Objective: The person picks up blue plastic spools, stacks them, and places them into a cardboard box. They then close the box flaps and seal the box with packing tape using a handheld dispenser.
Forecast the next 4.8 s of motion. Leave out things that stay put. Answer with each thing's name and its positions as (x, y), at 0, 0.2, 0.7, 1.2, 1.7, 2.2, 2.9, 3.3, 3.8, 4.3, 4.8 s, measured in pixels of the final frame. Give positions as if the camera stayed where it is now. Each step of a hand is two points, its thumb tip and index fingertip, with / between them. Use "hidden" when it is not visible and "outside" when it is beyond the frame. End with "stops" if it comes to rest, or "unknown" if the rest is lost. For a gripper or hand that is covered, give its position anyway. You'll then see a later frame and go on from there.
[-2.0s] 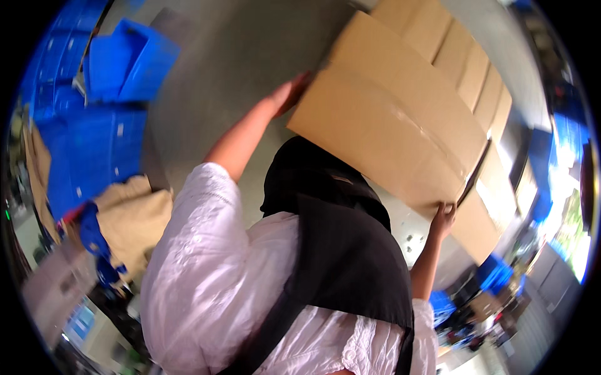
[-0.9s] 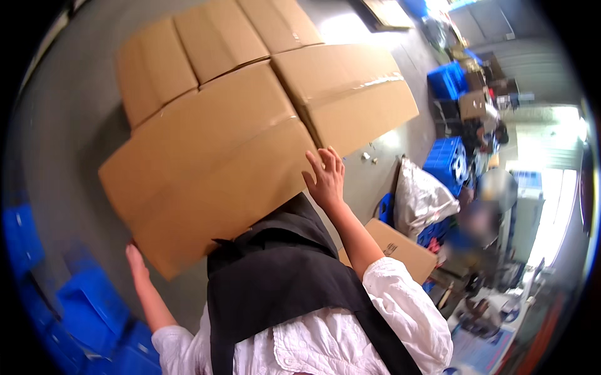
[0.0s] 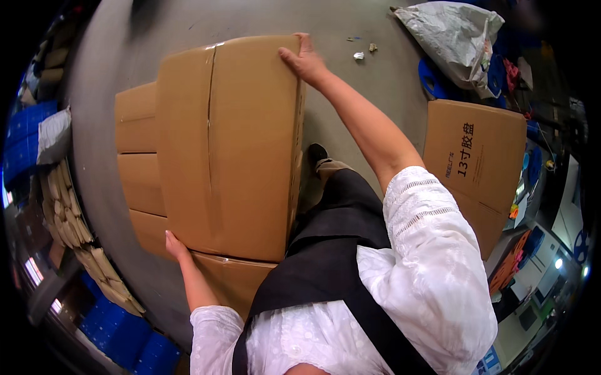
taped brown cardboard box: (230, 148) (231, 145) (229, 147) (233, 150) (299, 123) stops
folding cardboard box with printed lettering: (472, 169) (472, 169) (472, 169) (472, 169) (472, 169) (472, 169) (472, 169) (483, 186) (437, 209) (434, 314) (459, 308)
left hand: (166, 229)/(170, 227) (164, 228)/(169, 226) (165, 226)/(170, 224) (163, 223)/(168, 222) (150, 206)/(145, 206) (419, 235)/(429, 228) (451, 236)/(458, 225) (482, 206)/(490, 206) (454, 203)/(456, 199) (428, 305)/(430, 299) (473, 279)/(479, 278)
right hand: (279, 51)/(295, 37) (271, 50)/(285, 35) (276, 51)/(289, 38) (277, 50)/(296, 32) (396, 252)/(399, 253) (365, 283)/(364, 277) (369, 299)/(367, 296) (411, 297)/(409, 294) (401, 283)/(398, 281) (434, 308)/(431, 313) (445, 330)/(449, 328)

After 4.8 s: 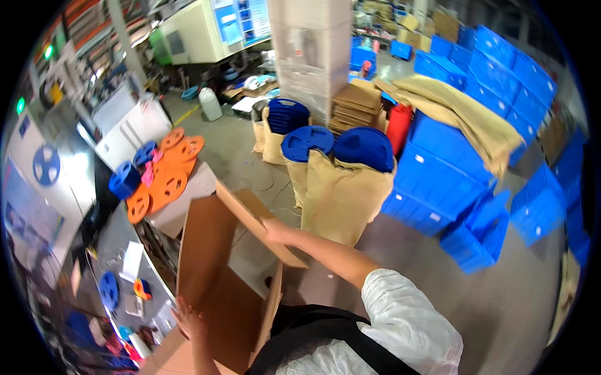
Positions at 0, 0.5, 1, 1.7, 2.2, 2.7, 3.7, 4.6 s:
folding cardboard box with printed lettering: (230, 281) (229, 254) (228, 246) (240, 241) (232, 237) (228, 242) (204, 241) (190, 255)
orange and blue tape dispenser: (143, 289) (143, 289) (143, 289) (143, 289) (143, 289) (143, 289) (143, 289) (145, 270)
left hand: (203, 317)/(192, 306) (223, 337)/(208, 341) (216, 319)/(212, 321) (239, 258)/(233, 263) (208, 280)/(201, 285) (192, 278)/(194, 283) (167, 254)/(166, 258) (172, 259)/(173, 262)
right hand: (266, 234)/(256, 222) (252, 197)/(242, 192) (242, 192)/(232, 183) (245, 212)/(240, 211) (241, 198)/(238, 199) (222, 172)/(230, 179) (233, 199)/(239, 194) (150, 266)/(150, 265)

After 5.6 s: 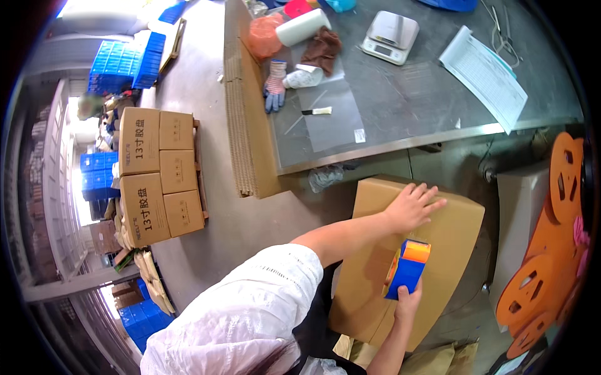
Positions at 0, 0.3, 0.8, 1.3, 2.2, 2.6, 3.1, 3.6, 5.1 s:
folding cardboard box with printed lettering: (408, 262) (403, 259) (404, 253) (404, 253) (412, 270) (401, 281) (396, 282) (402, 264) (408, 316)
orange and blue tape dispenser: (407, 269) (414, 269) (411, 268) (408, 266) (393, 274) outside (356, 341) (380, 350) (295, 357)
left hand: (427, 222)/(442, 201) (428, 221)/(442, 200) (423, 238)/(416, 244) (425, 159)/(420, 164) (434, 194)/(436, 183) (436, 179)/(448, 164) (375, 321)/(394, 323) (377, 323)/(396, 325) (265, 228)/(274, 211)
right hand: (398, 289)/(408, 270) (404, 280)/(418, 268) (401, 280)/(414, 269) (393, 279)/(408, 271) (380, 291)/(393, 283) outside (349, 339)/(353, 341) (383, 339)/(379, 337) (297, 353)/(302, 352)

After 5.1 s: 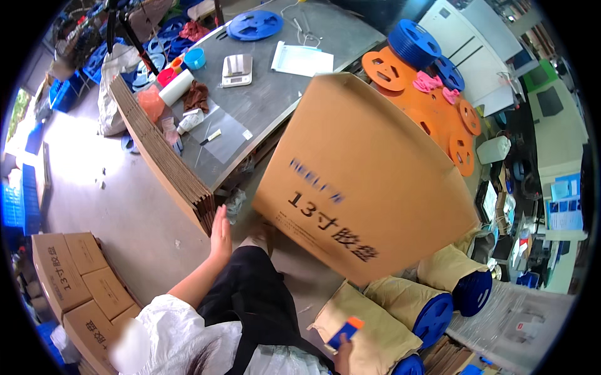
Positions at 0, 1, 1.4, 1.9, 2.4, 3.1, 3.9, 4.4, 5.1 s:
folding cardboard box with printed lettering: (362, 178) (343, 172) (334, 138) (339, 163) (345, 157) (350, 146) (340, 147) stops
orange and blue tape dispenser: (346, 334) (248, 104) stops
blue plastic spool: (449, 73) (449, 73) (449, 73) (449, 73) (449, 73) (449, 73) (465, 90) (422, 157) (338, 234)
left hand: (226, 219)/(223, 206) (308, 185)/(306, 168) (301, 116)/(304, 105) (330, 227)/(330, 202) (390, 218)/(386, 210) (407, 185)/(407, 178) (422, 204)/(419, 198) (402, 267)/(396, 260) (330, 316)/(317, 312)
right hand: (343, 332)/(344, 330) (340, 253)/(353, 240) (327, 228)/(341, 208) (364, 232)/(369, 215) (424, 255)/(424, 252) (445, 103)/(448, 98) (488, 85)/(485, 86) (462, 129)/(457, 132) (381, 186)/(373, 194)

